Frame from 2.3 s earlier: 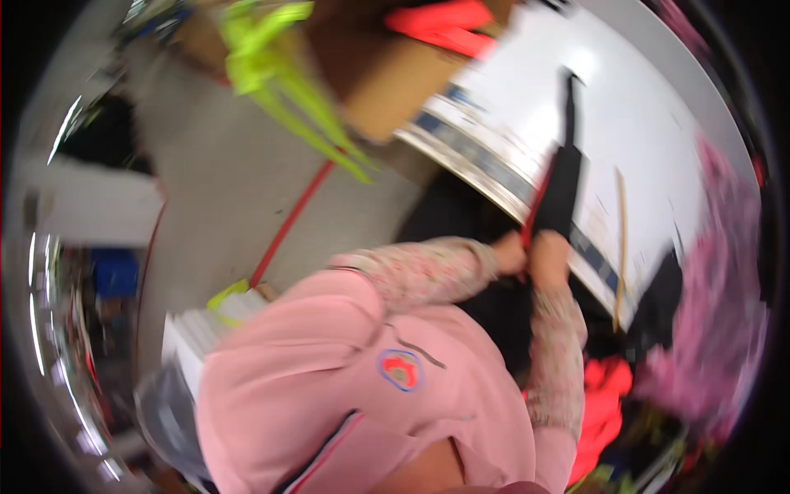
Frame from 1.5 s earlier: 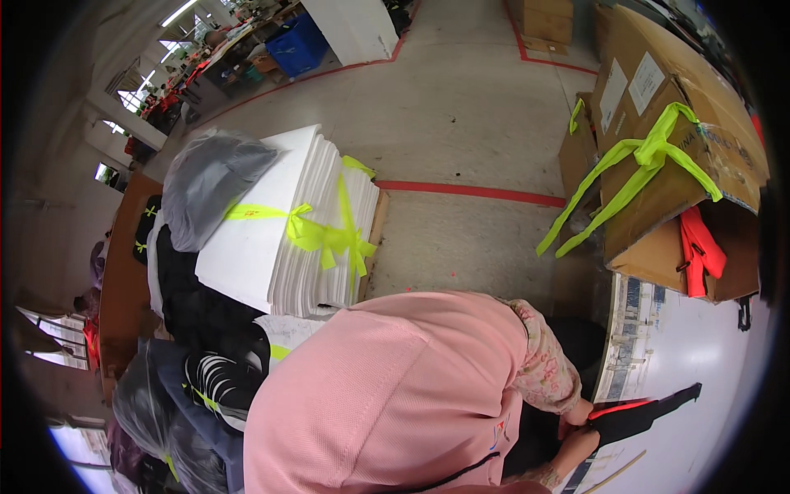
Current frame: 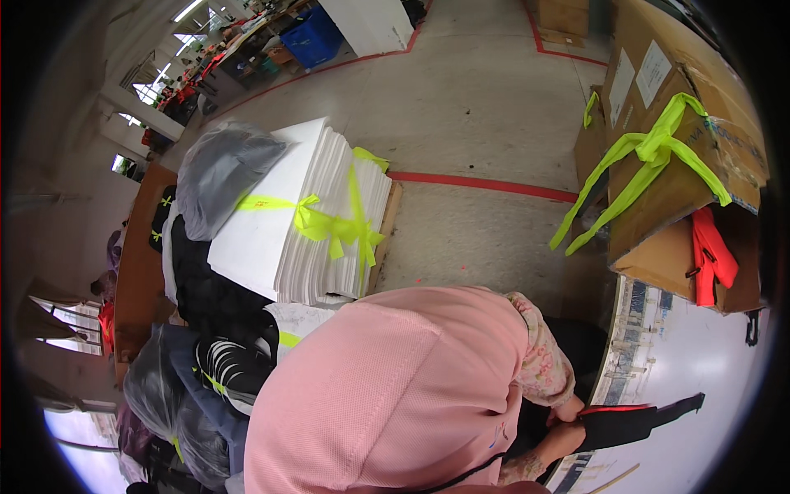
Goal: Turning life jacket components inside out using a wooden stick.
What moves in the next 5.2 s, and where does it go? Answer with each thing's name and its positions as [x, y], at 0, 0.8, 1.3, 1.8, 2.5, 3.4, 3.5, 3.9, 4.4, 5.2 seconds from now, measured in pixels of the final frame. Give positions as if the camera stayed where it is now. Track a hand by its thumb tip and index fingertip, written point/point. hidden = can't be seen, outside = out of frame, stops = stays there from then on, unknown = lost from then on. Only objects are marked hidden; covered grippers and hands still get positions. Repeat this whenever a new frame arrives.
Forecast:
orange and black life jacket component with strap: [615, 426] [622, 417] [623, 412] [621, 418] [615, 409] [600, 395] [605, 394] [607, 406] [609, 452] [580, 431]
left hand: [568, 425]/[565, 429] [584, 423]/[575, 432] [578, 423]/[577, 424] [584, 420]/[570, 422] [577, 413]/[570, 415] [569, 412]/[560, 411] [570, 411]/[561, 411] [573, 408]/[563, 413] [611, 420]/[584, 442] [624, 429]/[626, 431]
right hand: [583, 417]/[581, 418] [576, 430]/[586, 423] [583, 427]/[596, 416] [576, 431]/[585, 424] [588, 431]/[611, 432] [632, 399]/[652, 419] [614, 401]/[637, 419] [555, 431]/[581, 428] [581, 478]/[590, 477] [538, 468]/[554, 461]

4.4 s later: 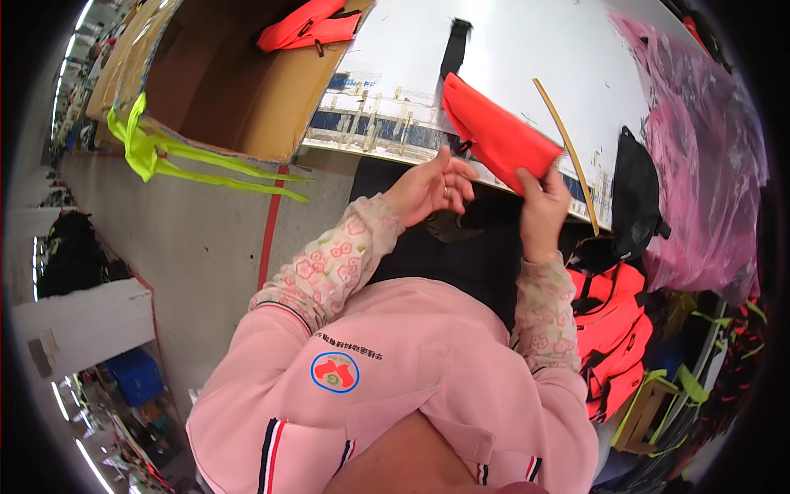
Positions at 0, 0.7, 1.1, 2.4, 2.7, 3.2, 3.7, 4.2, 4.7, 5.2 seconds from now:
orange and black life jacket component with strap: [500, 133] [477, 173] [587, 204] [663, 420] [656, 372] [626, 337] stops
orange and black life jacket component with strap: [298, 21] [298, 21] [298, 21] [298, 21] [298, 21] [298, 21] [298, 21] [304, 17] [312, 17] outside
left hand: [440, 149]/[472, 178] [450, 130]/[460, 123] [441, 144]/[481, 159] [435, 122]/[447, 131] [433, 123]/[445, 131] [430, 125]/[444, 132] [439, 123]/[445, 128] [322, 35]/[307, 21] [316, 45]/[288, 28] outside
right hand: [524, 171]/[525, 158] [511, 226]/[507, 204] [634, 267]/[638, 256] [696, 429]/[697, 413] [681, 359]/[679, 357] [662, 326]/[674, 312] [671, 258]/[674, 244] [503, 170]/[499, 164] stops

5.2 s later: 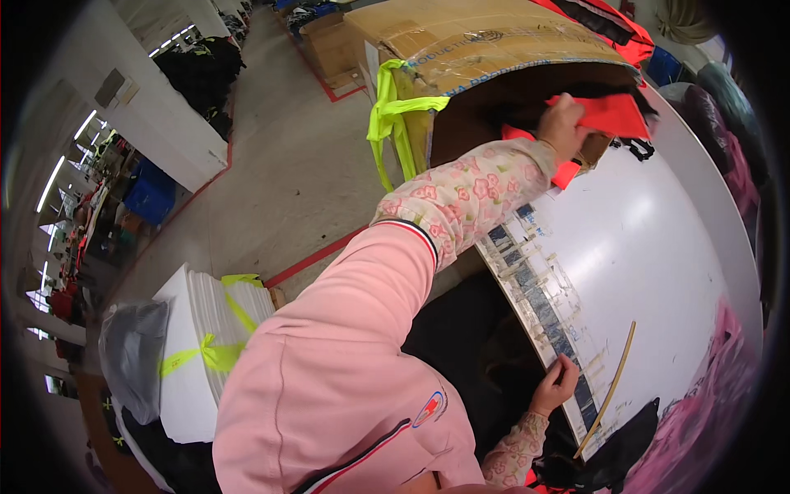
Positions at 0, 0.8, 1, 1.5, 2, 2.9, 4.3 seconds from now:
orange and black life jacket component with strap: [605, 116] [543, 356] [544, 352] [567, 335] [564, 332] stops
left hand: [588, 131]/[583, 123] [531, 349]/[543, 345] [538, 347]/[552, 337] [515, 345]/[525, 343] [527, 342]/[528, 350] [535, 344]/[535, 353] [535, 345]/[536, 355]
right hand: [563, 363]/[564, 359] [542, 357]/[564, 351] [541, 351]/[567, 343] [571, 338]/[591, 330] [571, 336]/[588, 327] [570, 337]/[584, 328] [554, 334]/[586, 323]

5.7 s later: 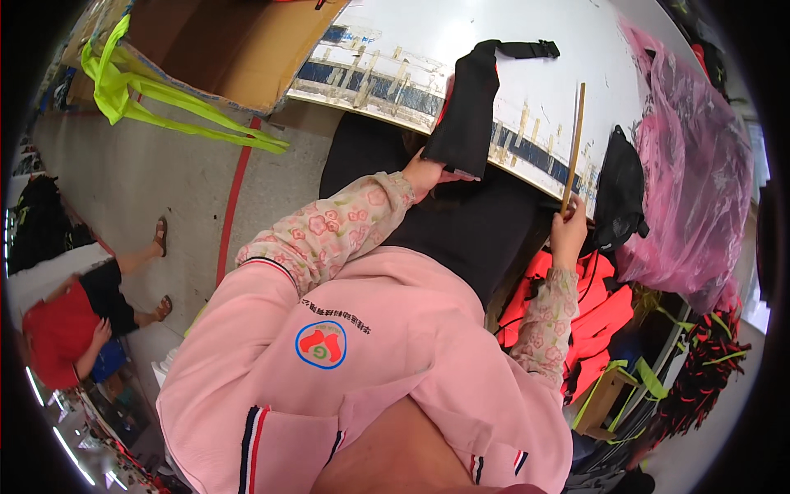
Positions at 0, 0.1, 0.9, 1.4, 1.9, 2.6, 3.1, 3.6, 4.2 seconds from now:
orange and black life jacket component with strap: [467, 114] [467, 115] [468, 112] [469, 111] [463, 94] [429, 120] [420, 120] [422, 116] [426, 113]
wooden stick: [575, 148] [574, 154] [538, 134] [515, 133] [502, 108] hidden outside outside outside
left hand: [453, 149]/[468, 154] [457, 147]/[472, 154] [461, 138]/[476, 147] [462, 145]/[473, 144] [454, 126]/[463, 116] [415, 159]/[429, 163] [399, 154]/[410, 163] [405, 155]/[415, 157] [408, 149]/[420, 159]
right hand: [561, 215]/[573, 198] [558, 217]/[569, 204] [540, 215]/[530, 213] [518, 208]/[507, 208] [512, 199]/[502, 197] outside outside outside outside

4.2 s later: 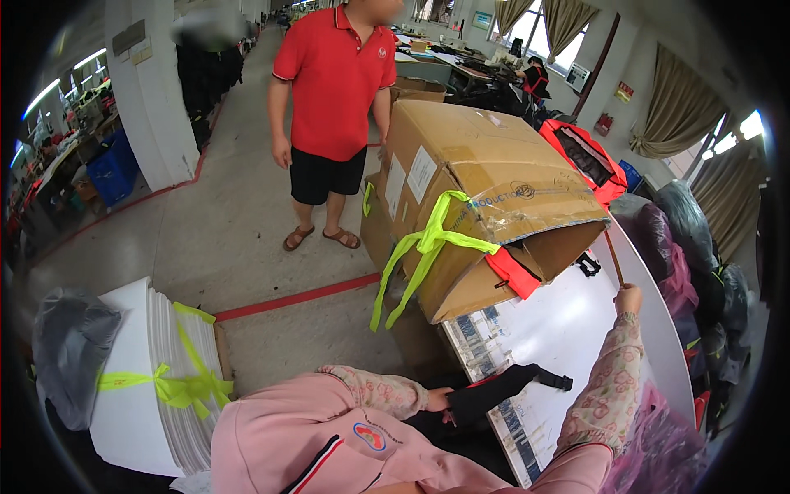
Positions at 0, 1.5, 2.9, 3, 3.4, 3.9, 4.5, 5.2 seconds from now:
wooden stick: [615, 261] [600, 277] [606, 247] [609, 253] [607, 240] [602, 230] [614, 244] [611, 214]
left hand: [461, 405]/[462, 415] [458, 400]/[457, 412] [445, 410]/[451, 413] [447, 408]/[454, 411] [447, 407]/[455, 410] [442, 410]/[453, 411] [444, 410]/[445, 414] [443, 406]/[445, 410]
right hand: [623, 289]/[621, 287] [605, 308]/[604, 307] [597, 279]/[598, 277] [598, 286]/[599, 283] [601, 277]/[602, 275] [592, 270]/[591, 270] [607, 278]/[608, 280] [617, 257]/[620, 254]

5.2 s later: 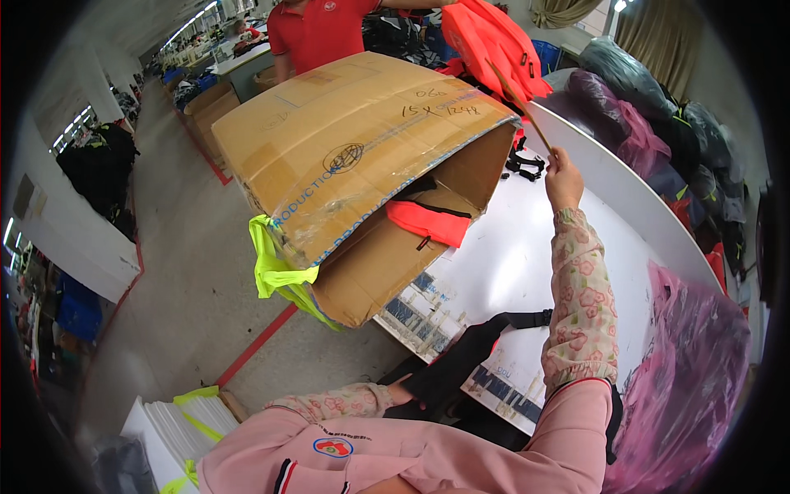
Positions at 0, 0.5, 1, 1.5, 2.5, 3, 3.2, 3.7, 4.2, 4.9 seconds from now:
wooden stick: [521, 109] [519, 108] [556, 172] [532, 226] [536, 228] [479, 232] [518, 227] [522, 180] [507, 217] [486, 229]
left hand: [425, 391]/[430, 393] [431, 394]/[438, 395] [431, 389]/[439, 390] [431, 386]/[435, 391] [442, 379]/[447, 385] stops
right hand: [552, 157]/[553, 151] [548, 159]/[547, 154] [572, 235]/[571, 228] [552, 278]/[550, 273] [556, 278]/[555, 273] [527, 274]/[526, 269] [550, 260]/[550, 257] [552, 222]/[551, 215] [533, 238]/[532, 233] [549, 273]/[549, 271]

